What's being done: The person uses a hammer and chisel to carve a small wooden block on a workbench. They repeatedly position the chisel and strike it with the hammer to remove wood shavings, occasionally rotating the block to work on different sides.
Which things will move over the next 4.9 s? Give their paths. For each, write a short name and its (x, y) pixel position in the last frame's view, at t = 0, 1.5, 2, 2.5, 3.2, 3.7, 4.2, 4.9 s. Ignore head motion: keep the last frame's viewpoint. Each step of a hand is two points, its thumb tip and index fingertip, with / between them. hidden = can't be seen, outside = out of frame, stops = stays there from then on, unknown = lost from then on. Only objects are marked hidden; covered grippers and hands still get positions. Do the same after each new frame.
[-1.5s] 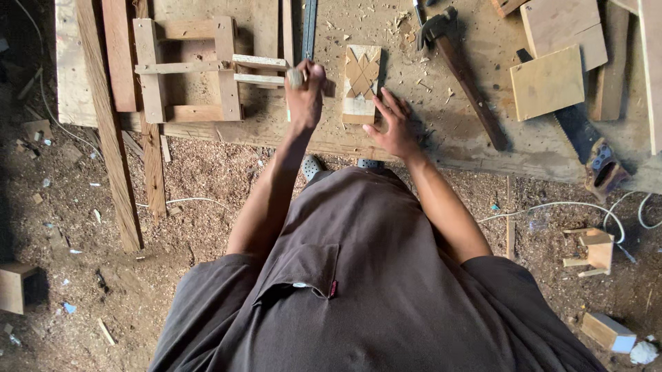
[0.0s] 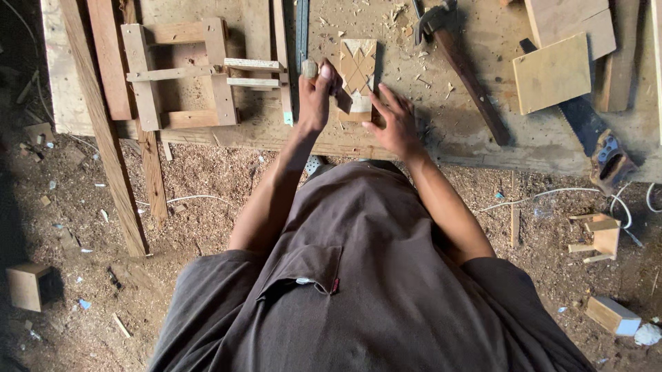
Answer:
claw hammer with wooden handle: (458, 62) (458, 62) (459, 63) (447, 53) (505, 84) (501, 63) (487, 73) (403, 128)
chisel with wooden handle: (322, 81) (325, 95) (332, 86) (342, 85) (351, 87) (350, 87) (351, 87) (307, 87)
left hand: (328, 68)/(331, 82) (340, 76)/(337, 99) (349, 70)/(344, 95) (358, 75)/(354, 95) (366, 78)/(359, 97) (368, 82)/(359, 96) (363, 80)/(360, 92) (315, 74)/(309, 89)
right hand: (364, 126)/(371, 93) (362, 118)/(367, 83) (428, 82)/(450, 57) (446, 55)/(454, 55) (483, 102)/(489, 91) (489, 88)/(507, 92) (474, 88)/(496, 95) (399, 127)/(406, 129)

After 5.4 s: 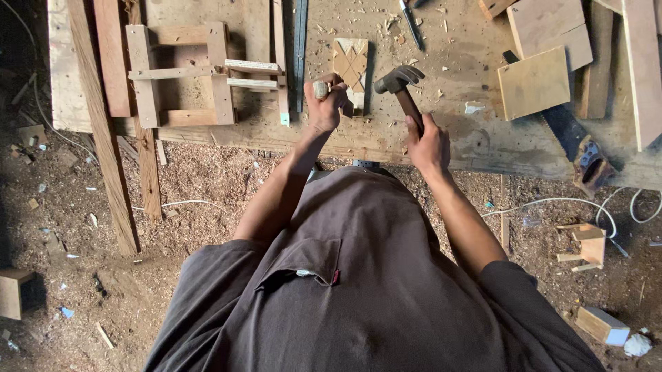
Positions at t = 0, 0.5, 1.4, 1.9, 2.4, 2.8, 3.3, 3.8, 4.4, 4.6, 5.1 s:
claw hammer with wooden handle: (416, 117) (430, 94) (444, 116) (436, 113) (428, 124) (467, 92) (470, 121) (480, 123) (444, 87) (543, 57) (550, 77)
chisel with wooden handle: (329, 95) (358, 85) (364, 92) (359, 93) (360, 92) (386, 96) (420, 111) (396, 92) (365, 80) (370, 77) (370, 85)
left hand: (341, 84)/(339, 97) (377, 84)/(368, 96) (382, 99)/(384, 94) (379, 100)/(385, 97) (385, 98)/(388, 92) (407, 100)/(407, 97) (452, 120)/(447, 109) (415, 89)/(412, 91) (381, 75)/(383, 77) (384, 77)/(378, 83) (382, 86)/(373, 91)
right hand: (409, 117)/(414, 125) (425, 100)/(432, 111) (441, 124)/(459, 130) (441, 123)/(464, 125) (430, 125)/(446, 127) (461, 103)/(463, 117) (464, 126)/(459, 136) (475, 131)/(473, 144) (448, 98)/(473, 112) (507, 91)/(519, 93) (506, 112)/(508, 115)

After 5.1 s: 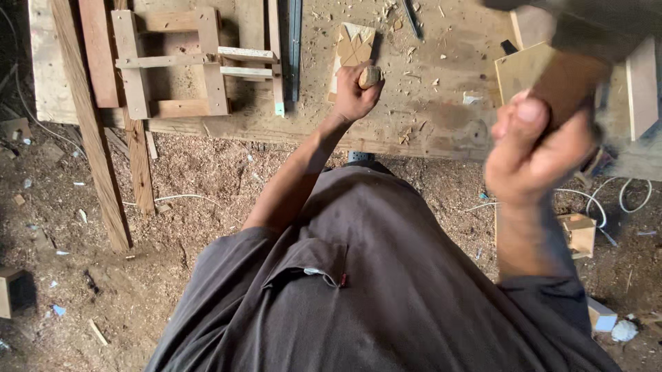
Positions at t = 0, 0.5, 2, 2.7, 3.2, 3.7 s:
claw hammer with wooden handle: (567, 83) (467, 85) (428, 112) (427, 105) (424, 105) (428, 84)
chisel with wooden handle: (366, 79) (400, 91) (318, 72) (321, 74) (324, 74) (344, 80)
left hand: (379, 79)/(370, 85) (424, 94)/(418, 91) (330, 56)/(327, 78) (334, 60)/(332, 80) (336, 65)/(334, 80) (357, 73)/(350, 85)
right hand: (512, 111)/(512, 113) (457, 100)/(464, 118) (423, 118)/(433, 131) (422, 112)/(433, 127) (420, 111)/(428, 126) (416, 96)/(429, 93)

